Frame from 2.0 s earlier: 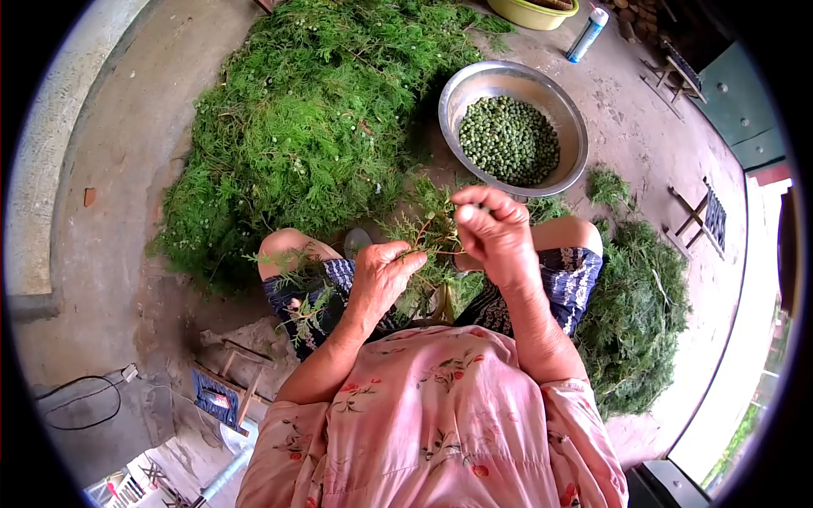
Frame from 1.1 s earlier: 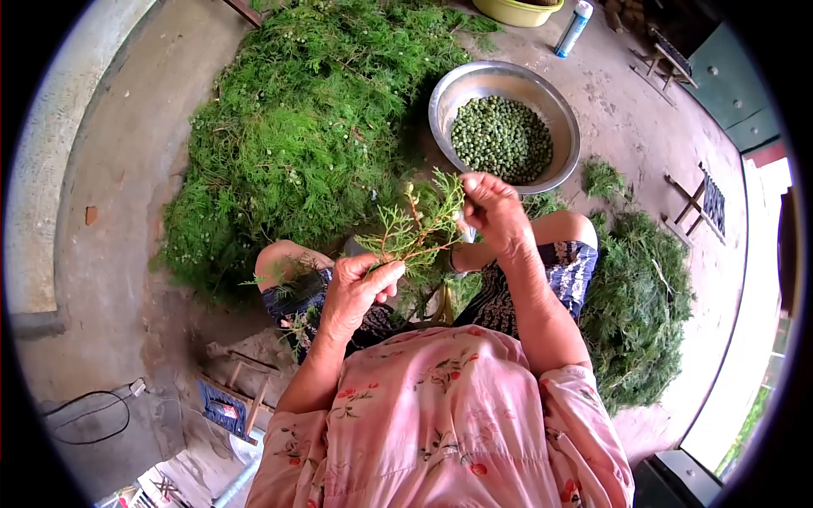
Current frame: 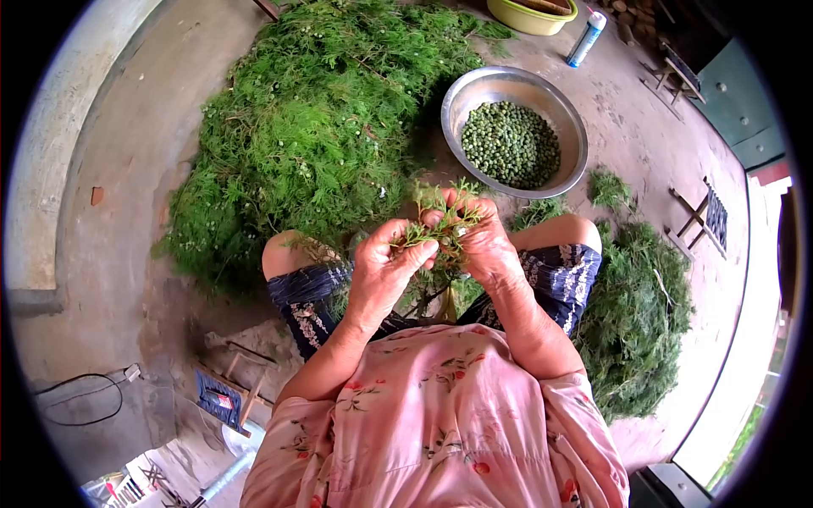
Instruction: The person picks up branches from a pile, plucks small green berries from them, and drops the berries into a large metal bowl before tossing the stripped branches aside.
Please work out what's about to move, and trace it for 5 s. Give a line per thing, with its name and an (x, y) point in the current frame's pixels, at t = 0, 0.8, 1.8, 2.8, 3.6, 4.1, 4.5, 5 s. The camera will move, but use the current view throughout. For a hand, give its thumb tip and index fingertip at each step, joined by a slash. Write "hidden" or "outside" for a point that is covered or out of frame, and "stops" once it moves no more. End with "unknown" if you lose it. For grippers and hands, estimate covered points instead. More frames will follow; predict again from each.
small cypress sprig with berries: (438, 226) (433, 231) (433, 232) (393, 214) (396, 216) (402, 213) (384, 197) (377, 180)
long forked cypress branch: hidden hidden hidden hidden hidden (420, 273) (420, 273) (406, 240)
left hand: (430, 245)/(428, 240) (410, 242)/(410, 249) (416, 253)/(412, 259) (389, 229)/(390, 226) (388, 231)/(391, 229) (391, 227)/(396, 229) (381, 216)/(390, 212) (370, 188)/(381, 187)
right hand: (431, 217)/(426, 204) (481, 187)/(471, 179) (463, 185)/(460, 187) (477, 177)/(471, 179) (454, 190)/(449, 186) (427, 214)/(418, 211) (544, 132)/(538, 130) (387, 282)/(379, 256)

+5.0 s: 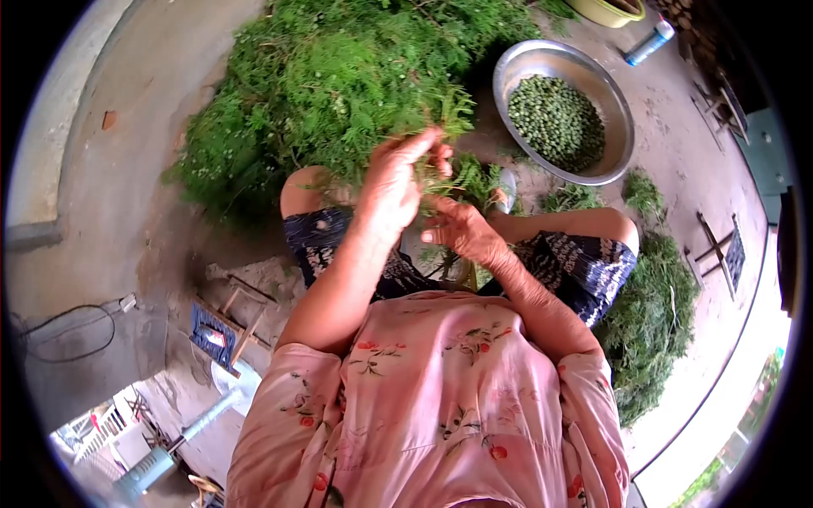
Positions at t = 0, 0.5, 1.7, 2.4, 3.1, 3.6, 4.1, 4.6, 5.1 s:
long forked cypress branch: (464, 197) (468, 154) (482, 189) (519, 156) (495, 133) (491, 189) (482, 184) (468, 186) (578, 173)
left hand: (429, 132)/(440, 133) (482, 251)/(482, 229) (437, 186)/(441, 184) (406, 85)/(418, 87) (410, 142)/(416, 144) (426, 165)/(445, 164) (445, 189)/(442, 157) (417, 173)/(404, 147) (478, 144)/(464, 120)
right hand: (423, 239)/(418, 208) (464, 165)/(455, 173) (528, 111)/(522, 101) (488, 199)/(500, 187) (519, 123)/(511, 130) (500, 124)/(495, 142) (486, 160)/(484, 172) (505, 220)/(490, 214) (563, 216)/(550, 223)

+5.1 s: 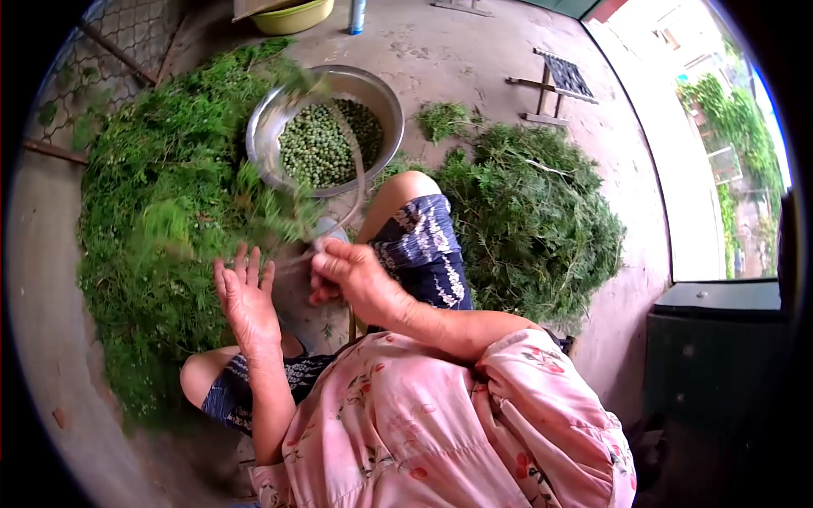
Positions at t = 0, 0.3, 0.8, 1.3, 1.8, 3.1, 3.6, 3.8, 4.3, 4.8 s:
long forked cypress branch: (299, 216) (512, 107) (560, 227) (560, 227) (560, 227) hidden hidden hidden hidden hidden
large bunch of dark cypress branches: hidden hidden (481, 242) (481, 242) (481, 242) (450, 220) (534, 239) (636, 229) hidden hidden
left hand: (224, 273)/(217, 254) (254, 269)/(264, 253) (262, 292)/(268, 278) (253, 322)/(259, 313) (338, 217)/(333, 201) (346, 211)/(351, 208) (359, 213)/(357, 203) (359, 215)/(358, 204) (351, 210)/(348, 205) (349, 218)/(353, 215)
right hand: (317, 256)/(315, 271) (521, 159)/(509, 170) (543, 243)/(540, 244) (416, 295)/(418, 296) (444, 275)/(447, 266) (451, 236)/(460, 240) (567, 241)/(568, 243) (645, 229)/(660, 227) (401, 260)/(438, 240) (407, 251)/(416, 248)

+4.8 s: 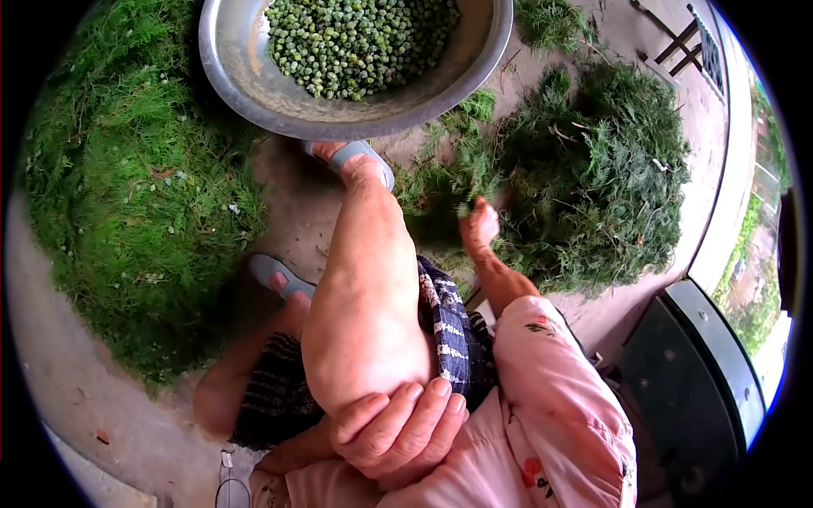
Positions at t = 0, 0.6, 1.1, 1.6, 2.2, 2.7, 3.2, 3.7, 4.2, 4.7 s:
handful of green cypress sprigs: (470, 178) (484, 109) (698, 205) hidden hidden hidden hidden hidden hidden hidden
bunch of dark cypress twigs: hidden hidden (532, 245) (532, 245) (679, 294) hidden hidden hidden hidden hidden
small clump of cypress sprigs: hidden hidden (466, 242) (466, 242) (466, 242) (466, 242) (471, 206) (680, 232) hidden hidden
left hand: (452, 424)/(456, 398) (450, 418)/(445, 405) (464, 418)/(458, 402) (464, 408)/(456, 389) (483, 398)/(483, 382) (479, 396)/(474, 382) (444, 403)/(441, 386) (437, 425)/(426, 424) (336, 431)/(321, 430) (259, 468)/(248, 472)
right hand: (464, 207)/(477, 203) (458, 122)/(447, 112) (690, 241)/(694, 221) (499, 236)/(528, 218) (704, 285)/(706, 290) (548, 252)/(547, 253) (464, 219)/(476, 225) (667, 237)/(660, 231) (420, 229)/(416, 219) (342, 272)/(343, 263)

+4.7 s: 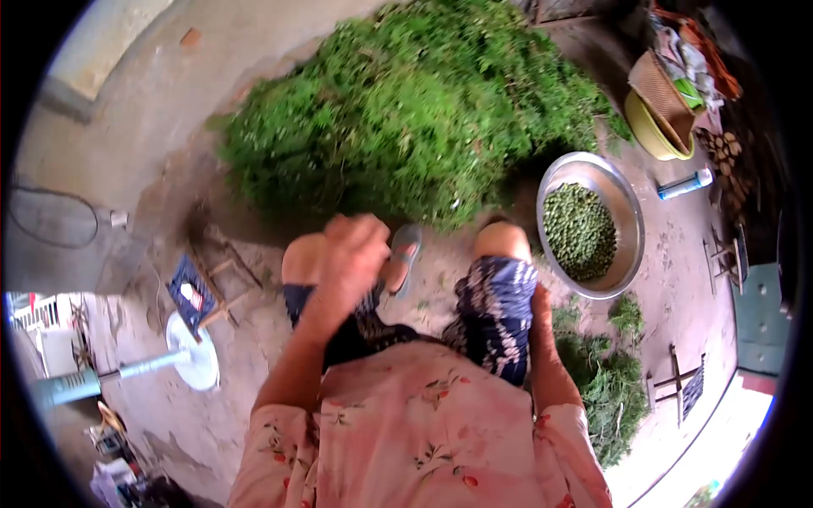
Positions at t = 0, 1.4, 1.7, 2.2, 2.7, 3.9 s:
bright green fan-shaped cypress branch: hidden hidden hidden (402, 100) (401, 96) (330, 77)
left hand: (384, 253)/(383, 239) (398, 280)/(393, 283) (392, 221)/(386, 224) (379, 173)/(379, 169) (369, 165)/(368, 155) (342, 103)/(339, 92)
right hand: (525, 279)/(519, 280) (492, 222)/(498, 211) (481, 216)/(483, 208) (432, 150)/(435, 150) (385, 126)/(389, 117) (365, 150)/(348, 142)

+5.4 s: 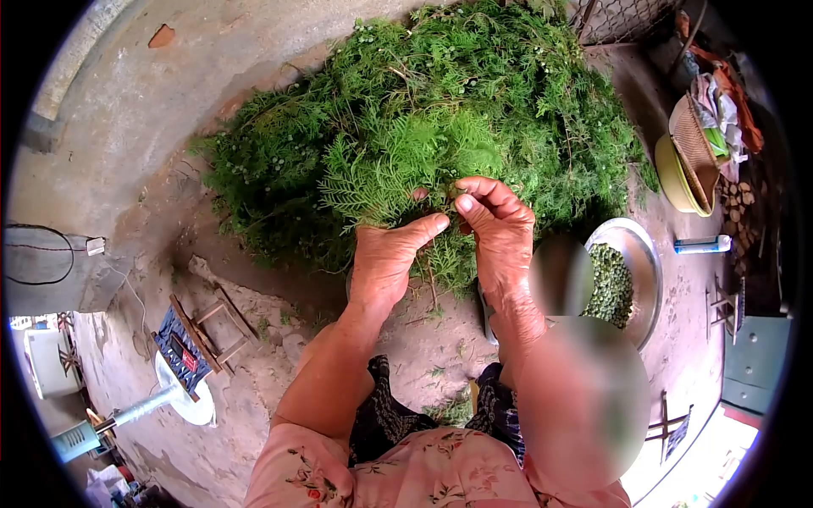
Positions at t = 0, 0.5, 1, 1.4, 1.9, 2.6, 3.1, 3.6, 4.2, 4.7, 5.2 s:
bright green fan-shaped cypress branch: (413, 165) (418, 164) (421, 165) (421, 165) (422, 165) (429, 168) (419, 168) (429, 167) (431, 169) (435, 177) (443, 176)
left hand: (442, 218)/(418, 185) (433, 216)/(415, 188) (441, 214)/(424, 189) (441, 213)/(424, 189) (439, 220)/(421, 191) (446, 226)/(429, 195) (430, 209)/(411, 189) (444, 219)/(425, 196) (447, 217)/(431, 206) (449, 226)/(441, 216) (428, 206)/(437, 200)
right hand: (461, 197)/(460, 184) (458, 204)/(457, 191) (446, 210)/(449, 190) (466, 202)/(464, 199) (468, 193)/(461, 186) (470, 194)/(468, 206) (489, 192)/(474, 194) (504, 183)/(500, 187) (460, 209)/(459, 188) (522, 170)/(509, 188) (637, 269)/(650, 266)

